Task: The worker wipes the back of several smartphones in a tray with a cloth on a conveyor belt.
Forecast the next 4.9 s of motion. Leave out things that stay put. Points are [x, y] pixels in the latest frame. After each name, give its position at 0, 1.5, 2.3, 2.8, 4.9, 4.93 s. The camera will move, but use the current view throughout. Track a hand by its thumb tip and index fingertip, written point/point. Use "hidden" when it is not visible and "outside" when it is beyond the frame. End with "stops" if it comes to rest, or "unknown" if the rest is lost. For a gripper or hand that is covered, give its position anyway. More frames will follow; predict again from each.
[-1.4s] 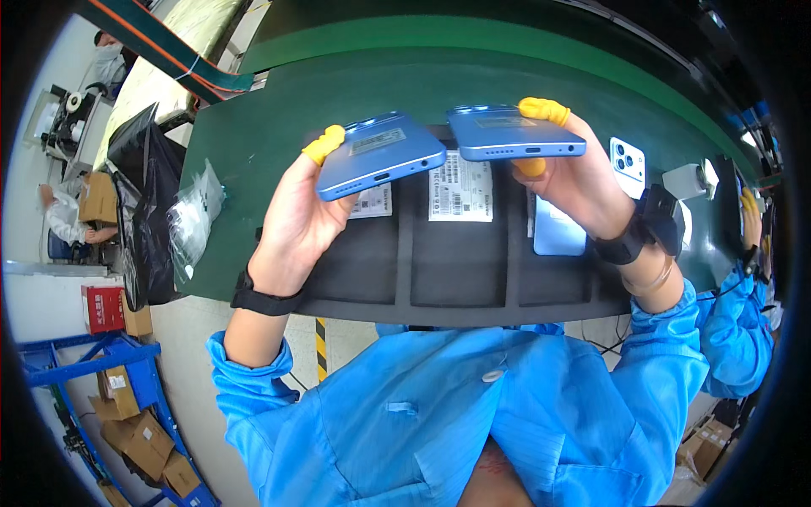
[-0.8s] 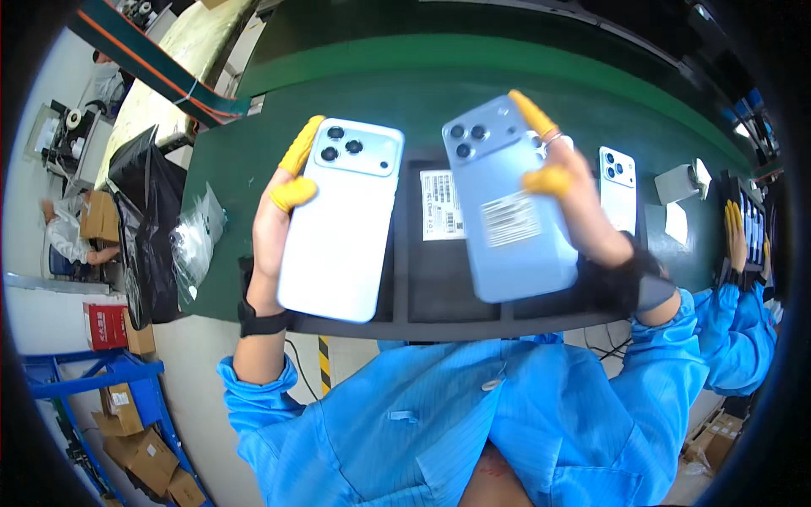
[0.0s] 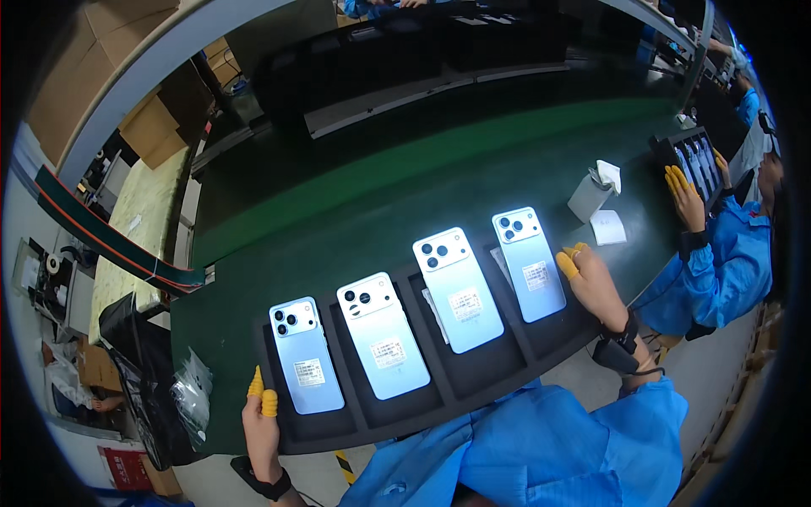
black foam tray: [424, 342] [484, 114] [495, 107] stops
light blue smartphone: [305, 356] [425, 127] [456, 113] stops
light blue smartphone: [383, 336] [466, 113] [490, 105] stops
light blue smartphone: [457, 289] [504, 104] [521, 98] stops
light blue smartphone: [528, 264] [537, 93] [544, 92] stops
black foam tray: hidden [365, 35] [330, 48] [326, 50] [329, 312] [336, 319]
light blue smartphone: hidden [305, 49] [271, 65] [268, 68] [240, 356] [244, 358]
light blue smartphone: hidden [341, 38] [310, 50] [308, 52] [286, 327] [289, 330]
light blue smartphone: hidden [379, 28] [353, 37] hidden [344, 290] [350, 296]
light blue smartphone: hidden [417, 22] hidden hidden [413, 248] [421, 255]
left hand: [269, 391]/[260, 378] [376, 129]/[369, 129] [248, 116]/[245, 114] [234, 114]/[234, 110] [220, 404]/[222, 398] [222, 406]/[224, 400]
right hand: [561, 261]/[571, 265] [481, 298]/[483, 306] [497, 308]/[484, 306] [494, 311]/[481, 306] [486, 268]/[489, 259] [495, 275]/[498, 266]

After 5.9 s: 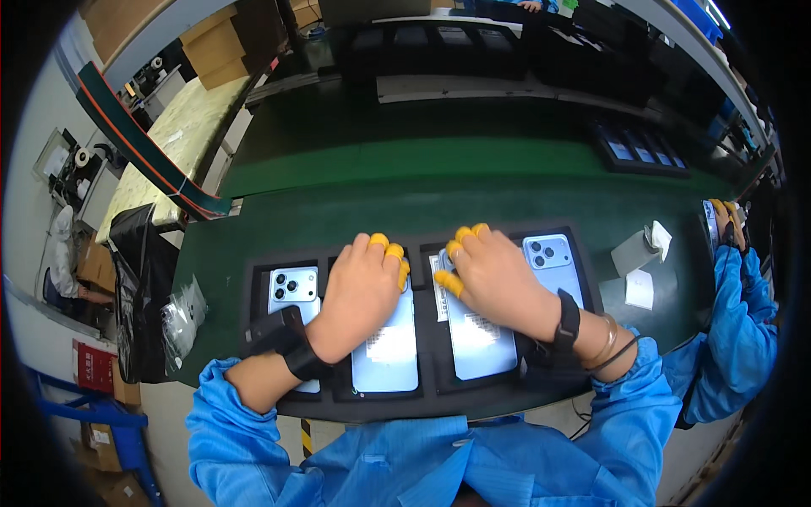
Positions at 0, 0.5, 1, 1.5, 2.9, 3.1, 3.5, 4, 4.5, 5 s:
light blue smartphone: [294, 317] [294, 317] [294, 317] [292, 337] [291, 292] stops
light blue smartphone: [384, 327] [379, 326] [382, 288] stops
light blue smartphone: [479, 317] [480, 319] [476, 283] stops
light blue smartphone: [555, 279] [555, 279] [555, 279] [558, 307] [553, 266] stops
clear protective films: hidden hidden hidden hidden hidden [472, 288] [576, 211] [547, 263] [614, 142] [381, 242]
left hand: [395, 271]/[391, 259] [384, 268]/[386, 251] [340, 239]/[340, 219] [301, 281]/[300, 262] [446, 344]/[443, 333] [467, 376]/[457, 351] [511, 351]/[500, 329] [537, 313]/[532, 300] [535, 343]/[530, 320] [363, 373]/[355, 340]
right hand: [446, 275]/[457, 255] [446, 267]/[460, 242] [495, 238]/[498, 215] [534, 260]/[537, 243] [482, 346]/[473, 315] [485, 306]/[481, 285] [594, 240]/[599, 227] [556, 321]/[551, 290] [638, 171]/[636, 156] [386, 295]/[381, 287]

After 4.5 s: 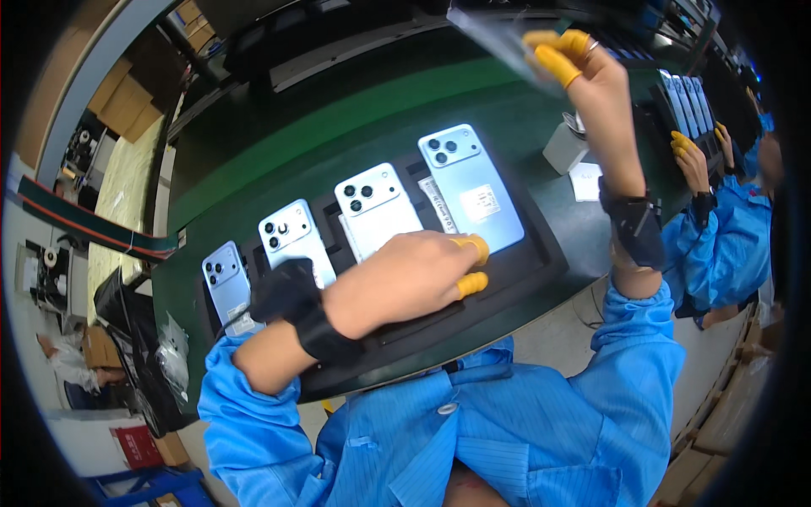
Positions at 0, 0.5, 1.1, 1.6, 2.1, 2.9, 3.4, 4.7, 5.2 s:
clear protective films: [501, 44] [292, 222] [297, 240] [175, 190] [221, 301] [150, 252] [138, 332] hidden hidden
white wiping cloth: [597, 130] [597, 130] [597, 130] [597, 130] [597, 130] [597, 130] [597, 130] [489, 119] [483, 169]
left hand: [474, 276]/[465, 253] [325, 347]/[305, 318] [292, 331]/[292, 307] [283, 355]/[261, 334] [245, 363]/[239, 355] [231, 357]/[189, 348] [151, 351]/[138, 345] [478, 299]/[477, 257] [492, 293]/[471, 275]
right hand: [538, 65]/[533, 51] [312, 268]/[305, 262] [317, 301]/[309, 281] [211, 223]/[209, 210] [268, 350]/[254, 326] [200, 275]/[185, 266] [421, 217]/[400, 174] [507, 117]/[494, 99] [506, 159]/[503, 160]

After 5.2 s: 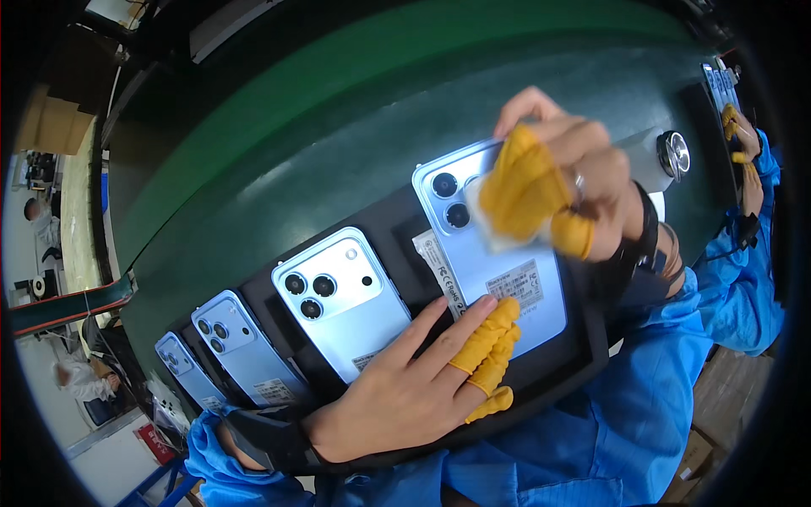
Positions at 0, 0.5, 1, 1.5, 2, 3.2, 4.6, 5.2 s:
white wiping cloth: [497, 213] [513, 171] [501, 119] [421, 175] [429, 184] [525, 188] [437, 196] [494, 160]
left hand: [492, 395]/[467, 360] [494, 390]/[486, 343] [487, 381]/[481, 338] [484, 378]/[474, 339] [489, 377]/[476, 342] [476, 375]/[461, 345] [488, 377]/[477, 348] [486, 375]/[477, 346]
right hand: [541, 210]/[535, 210] [544, 158]/[530, 167] [524, 125]/[508, 98] [470, 187]/[467, 182] [485, 207]/[489, 206] [557, 200]/[544, 206] [489, 225]/[473, 215] [531, 150]/[511, 136]

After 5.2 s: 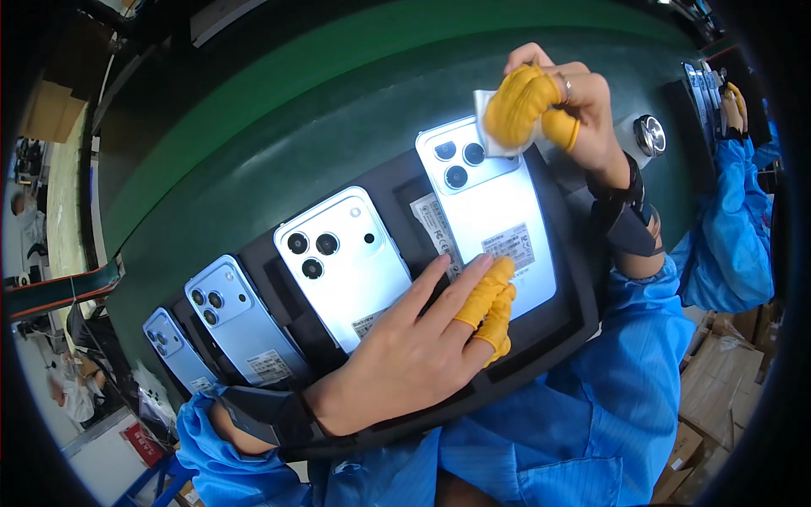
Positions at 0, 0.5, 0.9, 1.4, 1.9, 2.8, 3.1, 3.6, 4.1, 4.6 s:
white wiping cloth: [494, 124] [510, 112] [497, 111] [523, 93] [522, 112] [379, 146] [331, 245] [336, 259] [360, 201] [382, 172]
left hand: [488, 346]/[478, 315] [489, 345]/[476, 315] [486, 345]/[475, 314] [485, 344]/[476, 312] [482, 341]/[468, 313] [394, 386]/[388, 362] [398, 383]/[393, 366] [395, 382]/[404, 361] stops
right hand: [526, 121]/[508, 108] [530, 107]/[516, 92] [529, 109]/[513, 106] [546, 102]/[533, 81] [556, 128]/[547, 107] [393, 127]/[369, 98] [381, 259]/[365, 256] [392, 256]/[397, 257] [406, 196]/[383, 201] [412, 155]/[392, 156]

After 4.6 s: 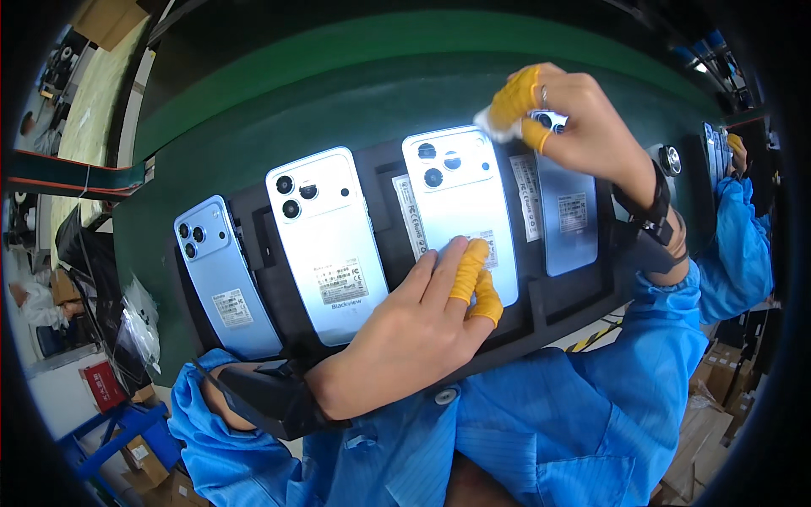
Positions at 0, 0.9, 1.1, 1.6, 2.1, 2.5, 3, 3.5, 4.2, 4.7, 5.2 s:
white wiping cloth: [495, 124] [459, 183] [447, 204] [499, 157] [495, 190] [528, 108] [467, 138] [478, 133] [514, 120] [497, 137] [499, 178]
right hand: [523, 118]/[507, 114] [505, 213]/[500, 210] [491, 230]/[502, 221] [525, 177]/[523, 169] [532, 213]/[535, 204] [550, 121]/[541, 95] [492, 155]/[488, 142] [498, 157]/[498, 146] [533, 141]/[529, 128] [527, 151]/[517, 130] [535, 179]/[512, 170]

